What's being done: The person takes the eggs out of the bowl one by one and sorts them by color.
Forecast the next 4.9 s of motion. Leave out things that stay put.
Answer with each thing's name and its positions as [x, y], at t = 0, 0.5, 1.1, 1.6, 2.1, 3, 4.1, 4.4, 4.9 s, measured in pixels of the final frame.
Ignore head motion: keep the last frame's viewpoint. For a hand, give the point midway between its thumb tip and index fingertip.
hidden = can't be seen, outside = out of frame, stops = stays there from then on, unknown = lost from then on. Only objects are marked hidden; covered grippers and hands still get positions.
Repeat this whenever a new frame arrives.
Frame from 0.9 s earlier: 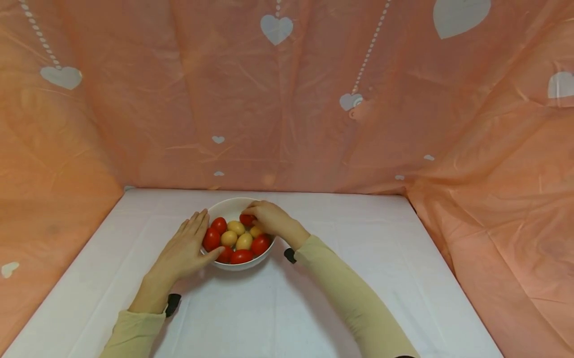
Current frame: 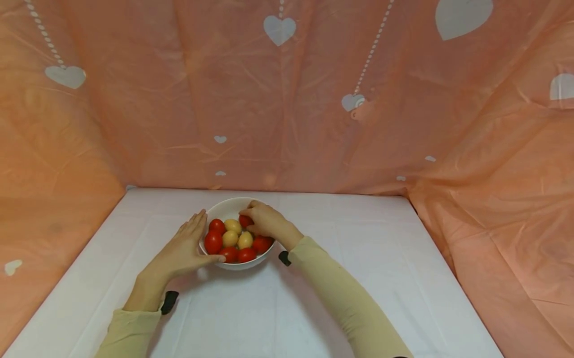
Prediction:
red egg: [246, 221] [245, 218] [247, 218] [257, 215] [283, 217] [298, 233] stops
right hand: [239, 223] [238, 220] [240, 219] [251, 216] [277, 217] [292, 233] [290, 234] [289, 233] [285, 219]

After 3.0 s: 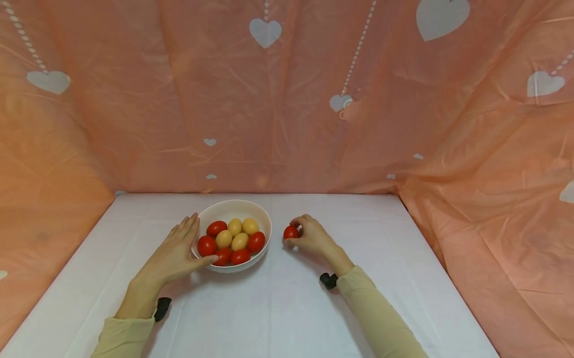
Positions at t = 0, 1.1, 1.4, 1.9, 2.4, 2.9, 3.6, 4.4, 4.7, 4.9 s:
right hand: [284, 234] [282, 235] [282, 235] [277, 221] [249, 216] [219, 230] [202, 242] stops

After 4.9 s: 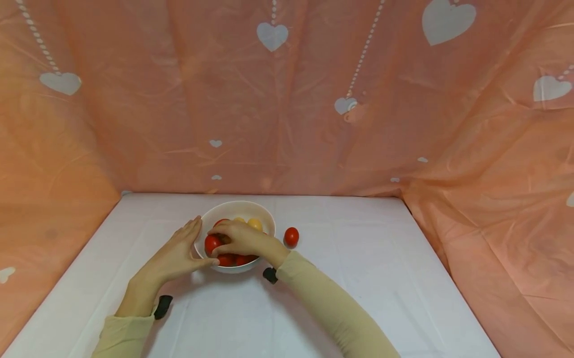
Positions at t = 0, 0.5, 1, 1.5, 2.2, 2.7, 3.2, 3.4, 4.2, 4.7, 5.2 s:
red egg: [213, 245] [222, 237] [237, 228] [259, 222] [290, 218] [304, 225] [307, 231] [308, 233] stops
right hand: [206, 244] [216, 239] [232, 230] [254, 223] [285, 219] [299, 225] [303, 231] [302, 233] [300, 236] [299, 228] [283, 217]

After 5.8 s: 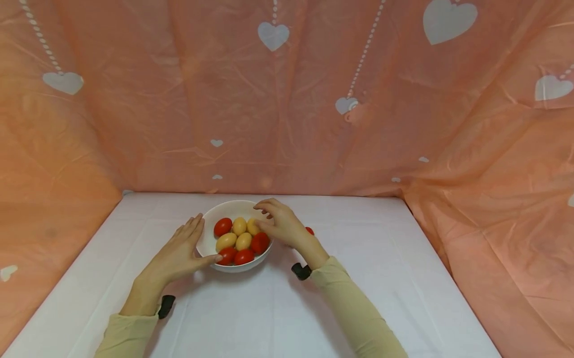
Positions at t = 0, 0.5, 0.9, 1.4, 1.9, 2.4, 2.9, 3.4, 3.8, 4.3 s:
red egg: [222, 228] [222, 228] [222, 228] [222, 228] [218, 230] [216, 232] [218, 230] [223, 227] [230, 225] [244, 221]
right hand: [252, 216] [230, 222] [222, 227] [218, 227] [212, 229] [210, 232] [211, 230] [216, 227] [224, 226] [238, 221]

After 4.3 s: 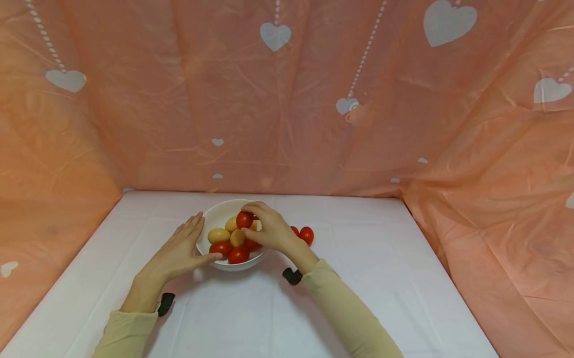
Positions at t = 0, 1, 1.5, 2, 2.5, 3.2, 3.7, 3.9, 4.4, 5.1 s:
red egg: [244, 220] [288, 217] [310, 217] [325, 224] [323, 233] [320, 238] stops
right hand: [238, 220] [283, 217] [306, 217] [320, 224] [318, 234] [315, 238] [315, 236] [313, 231] [289, 222] [253, 230]

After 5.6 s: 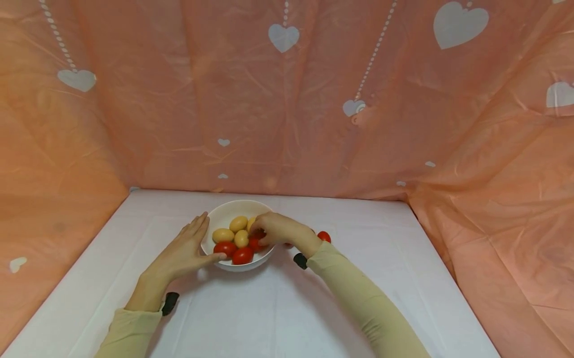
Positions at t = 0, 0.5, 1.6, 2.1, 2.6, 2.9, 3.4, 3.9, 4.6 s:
red egg: [257, 242] [255, 241] [261, 223] [285, 211] [315, 215] [331, 221] [339, 233] [339, 238] [335, 238]
right hand: [251, 242] [249, 246] [255, 222] [281, 210] [311, 214] [327, 218] [337, 228] [335, 233] [333, 234]

